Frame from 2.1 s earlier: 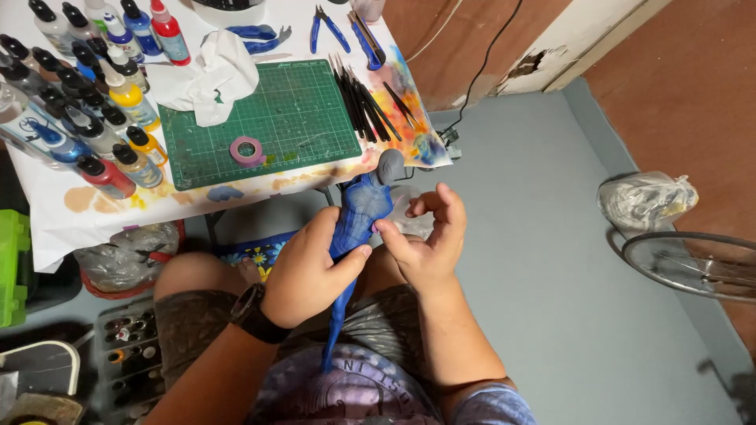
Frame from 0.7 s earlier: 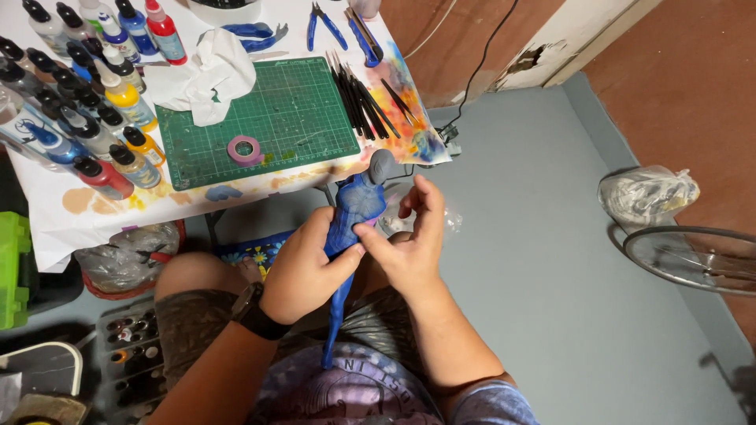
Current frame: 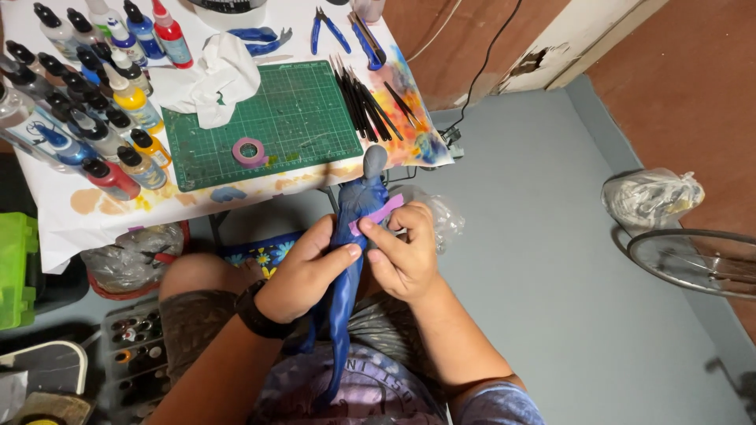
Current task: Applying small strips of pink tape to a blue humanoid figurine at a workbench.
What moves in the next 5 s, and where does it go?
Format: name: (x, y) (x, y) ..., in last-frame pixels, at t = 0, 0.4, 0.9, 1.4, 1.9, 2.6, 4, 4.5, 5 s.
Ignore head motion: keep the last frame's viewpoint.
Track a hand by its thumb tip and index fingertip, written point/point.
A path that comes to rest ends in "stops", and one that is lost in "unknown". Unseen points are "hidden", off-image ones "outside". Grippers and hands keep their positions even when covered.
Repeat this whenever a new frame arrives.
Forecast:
blue humanoid figurine: (347, 238) (342, 234) (340, 234) (341, 236) (339, 234) (338, 233) (266, 244) (282, 256) (290, 259)
pink tape strip: (377, 214) (365, 208) (365, 208) (365, 209) (364, 209) (362, 207) (277, 213) (292, 236) (295, 241)
left hand: (357, 243)/(363, 229) (348, 236)/(352, 229) (349, 236)/(353, 228) (352, 237)/(357, 222) (349, 237)/(355, 223) (351, 234)/(353, 217) (269, 249)/(272, 210) (284, 262)/(291, 229) (293, 264)/(300, 228)
right hand: (377, 255)/(363, 221) (377, 252)/(371, 214) (374, 244)/(375, 204) (374, 243)/(370, 203) (405, 226)/(399, 189) (369, 241)/(356, 215) (318, 176)/(313, 159) (316, 214)/(320, 204) (315, 212)/(319, 206)

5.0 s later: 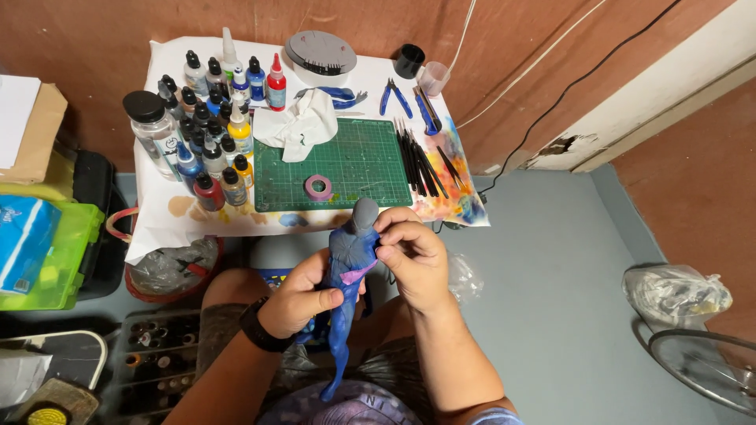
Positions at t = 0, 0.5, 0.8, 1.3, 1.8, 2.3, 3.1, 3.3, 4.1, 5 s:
blue humanoid figurine: (344, 288) (347, 288) (350, 286) (351, 283) (308, 241) (310, 223) (351, 143) (354, 143) (354, 152) (354, 152)
pink tape roll: (317, 185) (317, 185) (317, 185) (317, 185) (317, 185) (352, 180) (429, 225) (423, 227) (407, 258) (390, 257)
pink tape strip: (358, 272) (363, 269) (366, 268) (369, 266) (319, 220) (324, 207) (366, 141) stops
left hand: (346, 293)/(357, 262) (347, 290)/(357, 258) (351, 289)/(361, 258) (353, 286)/(362, 257) (315, 247)/(318, 234) (319, 225)/(307, 205) (354, 152)/(332, 142) (350, 162)/(329, 142) (400, 263)/(399, 258) (394, 267)/(378, 266)
right hand: (380, 249)/(385, 244) (385, 244)/(392, 242) (383, 243)/(394, 240) (393, 235)/(393, 228) (338, 209)/(335, 194) (350, 195)/(352, 186) (424, 239)/(426, 231) (419, 240)/(420, 231) (412, 274)/(436, 246) (419, 268)/(421, 271)

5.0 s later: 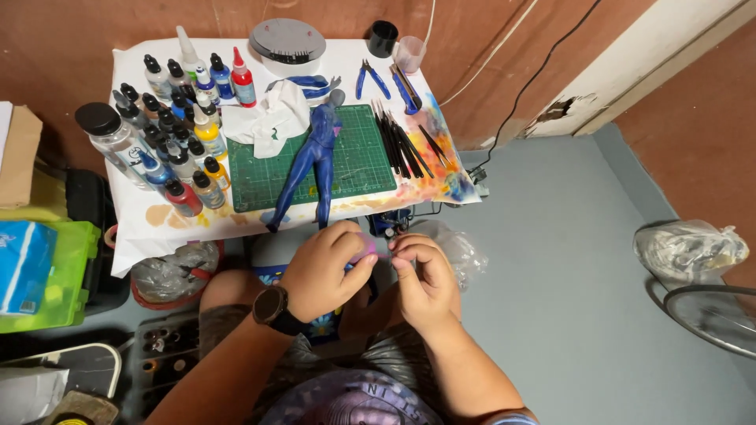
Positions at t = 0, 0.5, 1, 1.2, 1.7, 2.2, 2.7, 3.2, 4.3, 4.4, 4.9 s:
blue humanoid figurine: (320, 142) (320, 142) (320, 142) (320, 142) (320, 142) (324, 116) (335, 156) (388, 277) (400, 294) stops
pink tape roll: (365, 248) (357, 242) (363, 232) (358, 231) (371, 202) (374, 164) stops
pink tape strip: (337, 130) (337, 130) (337, 130) (337, 130) (337, 130) (347, 135) (356, 141) (413, 259) (424, 279) stops
pink tape strip: hidden hidden hidden hidden hidden (427, 283) (423, 256) (425, 282) (434, 289) (437, 290) (435, 296)
left hand: (373, 257)/(358, 258) (368, 245)/(355, 248) (364, 255)/(350, 255) (364, 254)/(349, 258) (371, 204)/(369, 206) (346, 146)/(335, 138) (355, 175)/(326, 149) (397, 282)/(393, 249) (395, 301)/(406, 264) stops
right hand: (397, 256)/(399, 259) (409, 254)/(412, 257) (370, 251)/(372, 231) (368, 254)/(371, 251) (393, 300)/(394, 304) (425, 287)/(445, 259) (427, 254)/(432, 253) (430, 273)/(435, 254) (433, 294)/(457, 275) (429, 294)/(455, 277) (436, 293)/(449, 286)

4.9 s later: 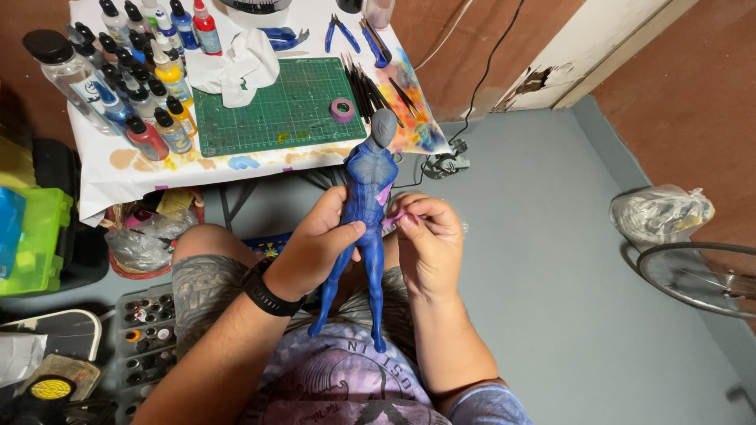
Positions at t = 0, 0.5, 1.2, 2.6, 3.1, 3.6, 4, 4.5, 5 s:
blue humanoid figurine: (363, 215) (362, 215) (352, 217) (347, 218) (387, 175) (340, 164) (370, 172) (382, 180) (382, 181)
pink tape strip: (384, 195) (384, 196) (383, 204) hidden (385, 212) (336, 204) (349, 204) (358, 210) (357, 211)
pink tape strip: (398, 218) (390, 219) (400, 217) (372, 187) (424, 181) (439, 207) (403, 239) (396, 236) (396, 239)
left hand: (360, 227)/(370, 196) (361, 227)/(372, 198) (361, 223)/(360, 197) (348, 229)/(355, 210) (368, 217)/(351, 186) (353, 197)/(370, 181) (365, 204)/(375, 186) (372, 211)/(377, 192) (371, 211)/(381, 208)
right hand: (399, 216)/(412, 208) (398, 212)/(407, 205) (410, 210)/(413, 203) (380, 237)/(401, 163) (395, 221)/(472, 187) (445, 223)/(468, 199) (411, 230)/(414, 222) (395, 234)/(397, 219) (394, 238)/(395, 223)

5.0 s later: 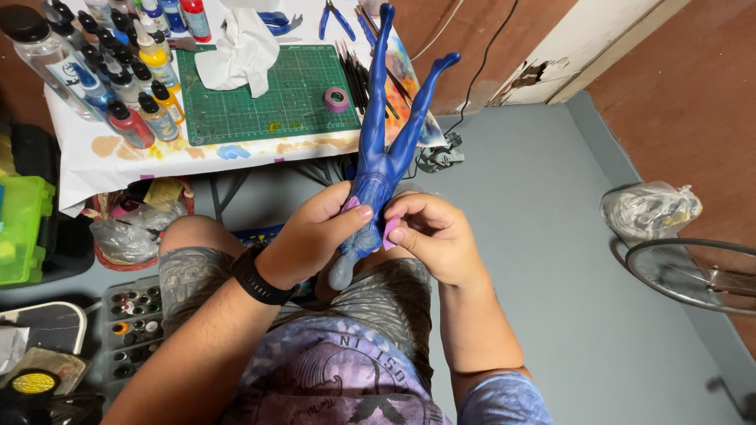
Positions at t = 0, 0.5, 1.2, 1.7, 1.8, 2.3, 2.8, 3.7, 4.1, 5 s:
blue humanoid figurine: (377, 174) (376, 174) (377, 176) (377, 177) (377, 177) (377, 182) (379, 192) (376, 190) (372, 190) (365, 193)
pink tape strip: (351, 204) (350, 204) (351, 206) (351, 208) (351, 208) (350, 214) (350, 221) (354, 218) (351, 217) (341, 223)
pink tape strip: (390, 233) (387, 231) (387, 229) (386, 228) (386, 227) (386, 227) (387, 239) (377, 229) (375, 226) (362, 232)
left hand: (365, 204)/(376, 201) (366, 202)/(373, 208) (369, 204)/(376, 212) (365, 206)/(376, 199) (366, 207)/(375, 198) (365, 211)/(373, 193) (368, 219)/(376, 200) (367, 215)/(378, 218) (367, 217)/(377, 211) (374, 238)/(370, 201)
right hand: (388, 232)/(390, 216) (386, 231)/(387, 215) (384, 234)/(388, 218) (381, 239)/(387, 220) (381, 239)/(387, 219) (377, 238)/(383, 219) (376, 247)/(390, 213) (376, 235)/(379, 214) (377, 228)/(374, 214) (374, 232)/(388, 207)

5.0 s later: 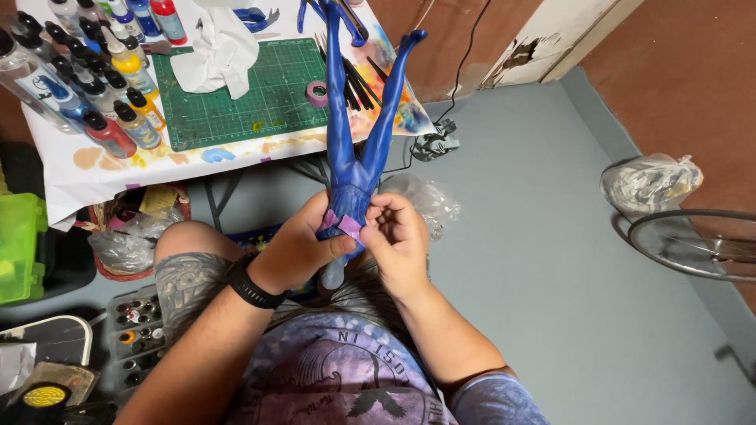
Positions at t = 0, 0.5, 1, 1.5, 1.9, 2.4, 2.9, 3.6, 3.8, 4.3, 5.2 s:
blue humanoid figurine: (351, 187) (351, 185) (345, 180) (354, 184) (355, 187) (349, 188) (344, 190) (301, 179) (262, 123) (265, 83) (244, 59)
pink tape roll: (318, 92) (318, 92) (318, 92) (318, 92) (318, 92) (318, 92) (318, 92) (318, 92) (318, 92) (320, 95) (329, 129)
pink tape strip: (330, 218) (330, 217) (326, 209) (335, 214) (338, 219) (337, 219) (332, 223) (290, 203) (251, 146) (253, 97) hidden
pink tape strip: (351, 227) (348, 223) (354, 229) (359, 222) (360, 224) (359, 218) (352, 218) (309, 205) (271, 148) (271, 101) hidden
left hand: (362, 232)/(357, 195) (362, 225)/(363, 195) (347, 210)/(352, 200) (350, 217)/(355, 189) (354, 241)/(358, 193) (356, 236)/(350, 193) (353, 239)/(341, 197) (310, 220)/(302, 174) (282, 169)/(264, 127) (273, 112)/(263, 93) (262, 91)/(257, 75)
right hand: (362, 226)/(376, 199) (359, 216)/(372, 193) (362, 234)/(372, 190) (370, 226)/(374, 190) (371, 224)/(375, 190) (371, 220)/(370, 210) (356, 219)/(357, 206) (332, 183)/(339, 154) (327, 151)/(328, 132) (323, 112)/(324, 100) (349, 134)/(335, 132)

